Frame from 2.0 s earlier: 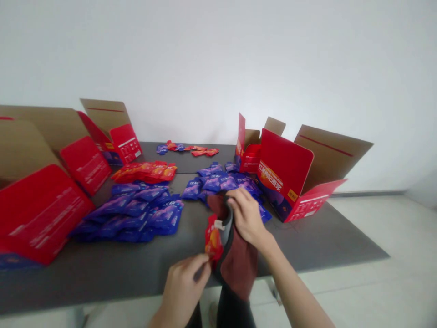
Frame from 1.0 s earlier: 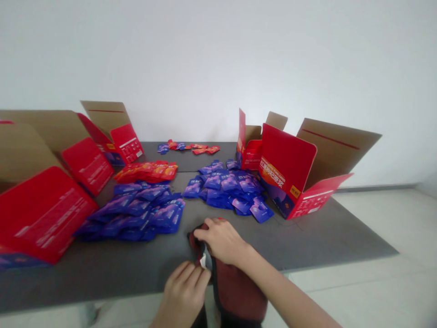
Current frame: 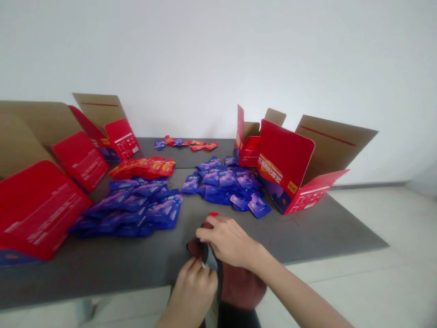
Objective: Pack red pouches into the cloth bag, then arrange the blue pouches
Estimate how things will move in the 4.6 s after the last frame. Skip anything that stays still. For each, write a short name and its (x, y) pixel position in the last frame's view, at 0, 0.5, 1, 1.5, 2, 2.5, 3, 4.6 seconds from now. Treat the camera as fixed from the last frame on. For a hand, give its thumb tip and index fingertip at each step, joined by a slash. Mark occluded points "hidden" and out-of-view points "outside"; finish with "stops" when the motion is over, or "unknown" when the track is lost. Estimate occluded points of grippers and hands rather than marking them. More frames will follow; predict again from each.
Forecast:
brown and gray cloth: (235, 272) (240, 237) (254, 252) (252, 259) (231, 271) (225, 263) (240, 251) (263, 228)
red pouch: (212, 219) (213, 239) (216, 233) (201, 231) (201, 217) (199, 215) (197, 212) (120, 168)
left hand: (202, 276)/(213, 278) (204, 251)/(206, 253) (199, 256)/(217, 248) (186, 245)/(182, 233) (192, 254)/(199, 251) (188, 262)/(199, 263) (181, 227)/(191, 221) (113, 170)/(119, 168)
right hand: (205, 237)/(202, 238) (232, 188)/(226, 189) (256, 202)/(249, 204) (252, 205)/(246, 207) (209, 228)/(204, 228) (198, 220)/(195, 220) (228, 201)/(221, 201) (274, 225)/(269, 223)

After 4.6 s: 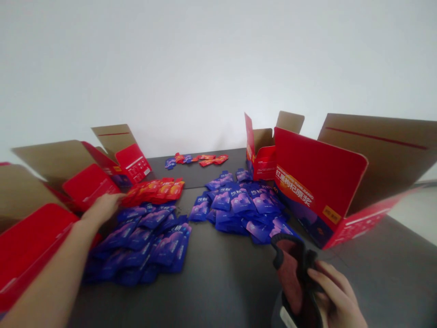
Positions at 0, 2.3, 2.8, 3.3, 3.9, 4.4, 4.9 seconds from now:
brown and gray cloth: (298, 287) hidden (297, 266) outside outside outside outside
red pouch: (221, 159) (225, 163) (215, 131) outside hidden hidden outside
left hand: (122, 200)/(128, 196) (225, 171)/(224, 167) (202, 137)/(200, 138) outside/(259, 325) outside outside outside

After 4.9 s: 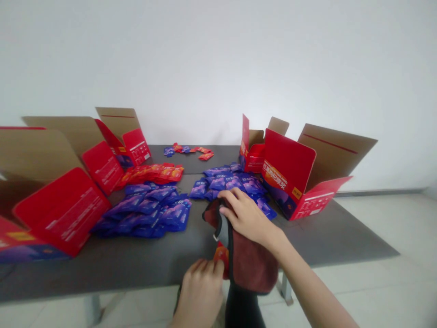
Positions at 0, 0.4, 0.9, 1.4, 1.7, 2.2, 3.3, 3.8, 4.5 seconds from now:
brown and gray cloth: (246, 251) (237, 266) (239, 263) (240, 274) (240, 249) (243, 250) (241, 275) (238, 257) (231, 258)
red pouch: (222, 258) (215, 258) (213, 252) (223, 228) (218, 247) (220, 246) (210, 253) (209, 253) (206, 251)
left hand: (209, 276)/(219, 272) (202, 273)/(213, 267) (208, 274)/(218, 270) (212, 272)/(222, 270) (211, 271)/(222, 268) (215, 269)/(224, 269) (200, 260)/(202, 252) (198, 274)/(207, 267) (206, 272)/(213, 274)
right hand: (221, 211)/(216, 201) (216, 250)/(213, 237) (212, 236)/(212, 236) (216, 245)/(217, 246) (217, 219)/(216, 219) (220, 223)/(219, 223) (213, 244)/(213, 243) (219, 229)/(216, 230) (207, 223)/(207, 223)

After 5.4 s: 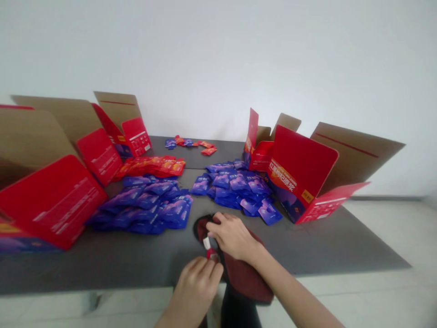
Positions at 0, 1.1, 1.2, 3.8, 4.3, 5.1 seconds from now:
brown and gray cloth: (239, 265) (267, 255) (268, 257) hidden hidden (321, 267)
red pouch: (211, 253) (214, 221) (211, 213) hidden hidden hidden
red pouch: (209, 151) (209, 151) (209, 151) (214, 149) (212, 148) (246, 231)
left hand: (210, 268)/(219, 277) (195, 239)/(207, 232) (193, 230)/(203, 224) (210, 156)/(210, 153) (209, 154)/(208, 151) (225, 243)/(232, 243)
right hand: (211, 231)/(211, 230) (265, 222)/(258, 218) (268, 224)/(261, 219) unknown

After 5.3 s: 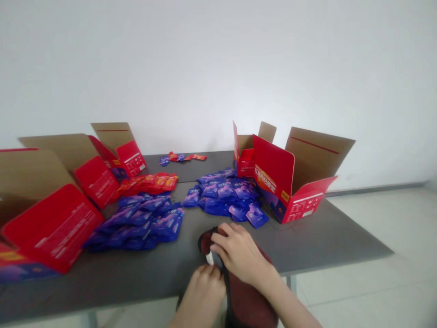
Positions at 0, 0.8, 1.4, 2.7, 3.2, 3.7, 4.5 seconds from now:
brown and gray cloth: (242, 287) (244, 273) (243, 280) (237, 269) (229, 261) (233, 277) (231, 257)
red pouch: (225, 243) (219, 263) (214, 269) (205, 259) (207, 264) (205, 267) (211, 259)
left hand: (214, 284)/(222, 283) (219, 286)/(226, 291) (214, 290)/(224, 294) (189, 273)/(197, 263) (203, 282)/(212, 278) (204, 282)/(212, 281) (205, 272)/(212, 278)
right hand: (216, 248)/(216, 248) (216, 240)/(215, 240) (211, 246)/(211, 246) (220, 228)/(216, 229) (206, 230)/(206, 229) (207, 245)/(206, 246) (212, 219)/(212, 219)

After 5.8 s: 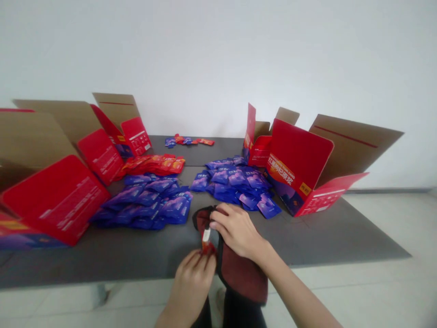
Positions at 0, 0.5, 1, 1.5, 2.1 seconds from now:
brown and gray cloth: (236, 261) (236, 244) (272, 234) (259, 243) (266, 246)
red pouch: (208, 242) (213, 243) (218, 244) (218, 243) (209, 237)
left hand: (205, 262)/(214, 262) (209, 260)/(217, 260) (212, 277)/(221, 247) (209, 271)/(221, 251) (190, 253)/(205, 242)
right hand: (210, 223)/(211, 224) (218, 205)/(218, 206) (278, 203)/(272, 199) (262, 212)/(257, 207) (271, 217)/(266, 212)

